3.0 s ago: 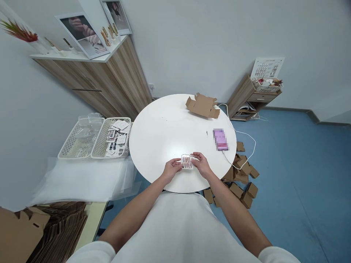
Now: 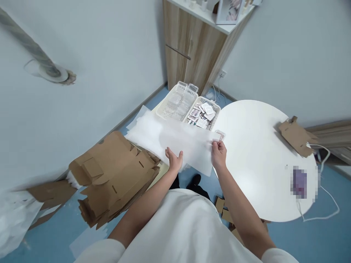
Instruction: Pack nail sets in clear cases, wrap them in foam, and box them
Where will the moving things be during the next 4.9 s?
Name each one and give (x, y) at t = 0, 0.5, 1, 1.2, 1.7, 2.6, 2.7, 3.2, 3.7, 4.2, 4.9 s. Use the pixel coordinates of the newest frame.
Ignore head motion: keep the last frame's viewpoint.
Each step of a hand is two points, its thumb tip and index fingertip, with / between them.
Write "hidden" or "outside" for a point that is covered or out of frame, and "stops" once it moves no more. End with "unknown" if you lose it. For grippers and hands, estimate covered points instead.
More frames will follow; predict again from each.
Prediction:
clear plastic case of nails: (219, 136) (219, 136) (219, 136) (219, 136) (219, 136) (215, 137) (215, 138) (240, 163) (240, 176) (237, 179) (237, 179)
white foam sheet: (184, 145) (238, 155) (249, 175) (252, 175) (254, 172) (254, 172) (254, 172) (254, 172) (254, 172) (254, 172) (258, 180)
left hand: (180, 152)/(168, 146) (225, 156)/(218, 142) (244, 168)/(242, 152) (245, 167)/(248, 153) (244, 179)/(246, 169) (216, 141)/(212, 133) (216, 142)/(213, 134) (241, 166)/(245, 159) (249, 185)/(252, 178) (248, 192)/(250, 185) (242, 194)/(241, 192)
right hand: (215, 143)/(214, 142) (264, 181)/(269, 180) (265, 206)/(268, 200) (266, 200)/(269, 190) (258, 189)/(259, 180) (224, 148)/(224, 139) (224, 148)/(223, 139) (254, 176)/(254, 166) (261, 195)/(259, 183) (255, 199)/(255, 194) (256, 204)/(252, 204)

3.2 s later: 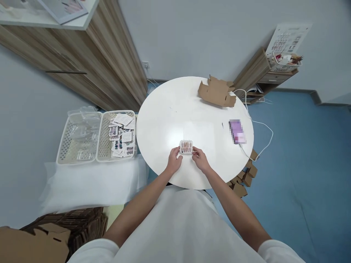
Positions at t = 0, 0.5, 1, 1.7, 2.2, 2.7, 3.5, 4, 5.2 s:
clear plastic case of nails: (186, 148) (197, 157) (197, 160) (197, 160) (197, 160) (197, 164) hidden hidden hidden
white foam sheet: (196, 150) (196, 150) (196, 150) (203, 156) (200, 154) (201, 154) (198, 156) (197, 156) (196, 154)
left hand: (179, 156)/(180, 146) (195, 167)/(197, 157) (196, 175)/(196, 166) (192, 181)/(192, 178) (189, 170)/(189, 165) (193, 176)/(196, 173) (196, 170)/(196, 167) (189, 162)/(188, 158) (186, 153)/(184, 150)
right hand: (194, 157)/(192, 147) (211, 167)/(205, 158) (208, 174)/(206, 169) (208, 180)/(206, 181) (210, 173)/(208, 174) (204, 179)/(203, 175) (206, 167)/(205, 166) (209, 159)/(207, 155) (209, 156)/(208, 151)

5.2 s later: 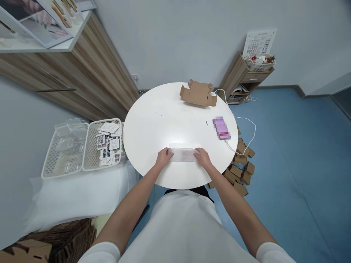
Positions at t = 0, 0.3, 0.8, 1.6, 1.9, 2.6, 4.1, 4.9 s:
white foam sheet: (184, 154) (185, 154) (180, 156) (182, 158) (181, 157) (182, 158) (181, 158) (137, 139)
left hand: (173, 154)/(171, 151) (180, 162)/(182, 153) (180, 168)/(176, 159) (177, 164)/(177, 163) (182, 167)/(183, 161) (179, 171)/(184, 159) (177, 164)/(175, 163) (137, 149)/(135, 144)
right hand: (195, 154)/(195, 150) (194, 158)/(203, 150) (189, 157)/(188, 153) (187, 164)/(185, 157) (186, 162)/(184, 158) (187, 169)/(181, 163) (187, 161)/(188, 160) (144, 142)/(145, 140)

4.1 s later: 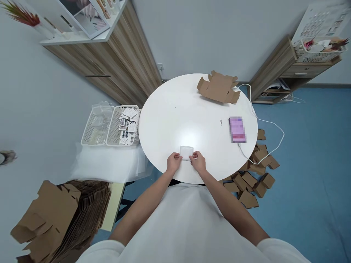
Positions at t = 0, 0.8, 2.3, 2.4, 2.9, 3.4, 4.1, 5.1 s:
white foam sheet: (186, 153) (150, 127) (148, 123) stops
brown cardboard mailer box: (47, 218) (47, 218) (47, 218) (47, 218) (47, 218) (20, 241) (25, 216) (184, 151)
left hand: (181, 158)/(180, 156) (148, 135)/(148, 131) (146, 173)/(148, 168) (140, 174)/(141, 169) (70, 224)/(66, 217) (61, 232)/(68, 226) (37, 228)/(7, 238) (164, 156)/(164, 146)
right hand: (191, 157)/(192, 156) (155, 131)/(156, 129) (151, 164)/(152, 162) (144, 169)/(145, 167) (86, 200)/(89, 188) (66, 200)/(71, 196) (74, 186)/(81, 175) (209, 159)/(207, 154)

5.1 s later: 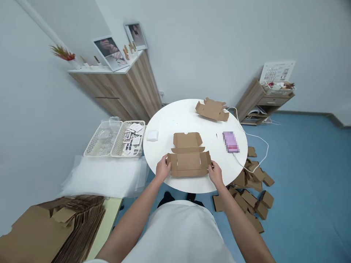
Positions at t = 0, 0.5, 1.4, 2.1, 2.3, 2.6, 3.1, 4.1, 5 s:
brown cardboard mailer box: (188, 157) (189, 152) (190, 149) (188, 149) (187, 150) (184, 152) (182, 153) (182, 156) (179, 156)
left hand: (169, 164)/(169, 155) (177, 162)/(172, 151) (181, 170)/(182, 149) (181, 164)/(184, 148) (177, 167)/(172, 149) (169, 164)/(165, 154) (164, 158)/(163, 153) (168, 164)/(170, 159) (167, 164)/(167, 159)
right hand: (210, 165)/(207, 162) (207, 164)/(211, 158) (203, 141)/(201, 142) (192, 166)/(193, 146) (190, 167)/(191, 149) (187, 168)/(189, 152) (184, 170)/(187, 155) (184, 172)/(186, 157) (181, 179)/(181, 157)

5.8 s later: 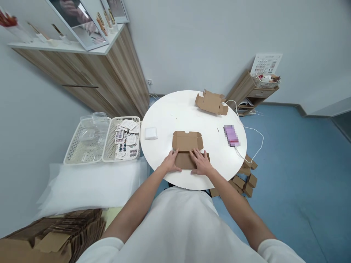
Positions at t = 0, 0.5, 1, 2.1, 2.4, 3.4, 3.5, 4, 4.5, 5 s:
white foam sheet: (151, 134) (151, 134) (151, 134) (151, 134) (151, 134) (170, 141) (184, 144) (209, 154) (220, 155) (220, 155)
brown cardboard mailer box: (187, 150) (189, 151) (192, 150) (199, 146) (199, 146) (199, 146) (199, 146) (199, 146) (199, 146) (199, 142)
left hand: (182, 172)/(179, 149) (184, 170)/(180, 148) (186, 167)/(180, 149) (182, 163)/(178, 157) (157, 148)/(152, 143) (171, 149)/(169, 148) (181, 152)/(179, 150) (199, 162)/(197, 158) (194, 151)/(190, 149) (185, 137)/(190, 139)
right hand: (193, 171)/(193, 152) (204, 162)/(205, 151) (204, 161)/(204, 158) (213, 167)/(218, 159) (193, 158)/(193, 152) (180, 149)/(182, 147) (191, 152)/(192, 151) (204, 161)/(205, 156) (213, 152)/(213, 150) (215, 137)/(210, 137)

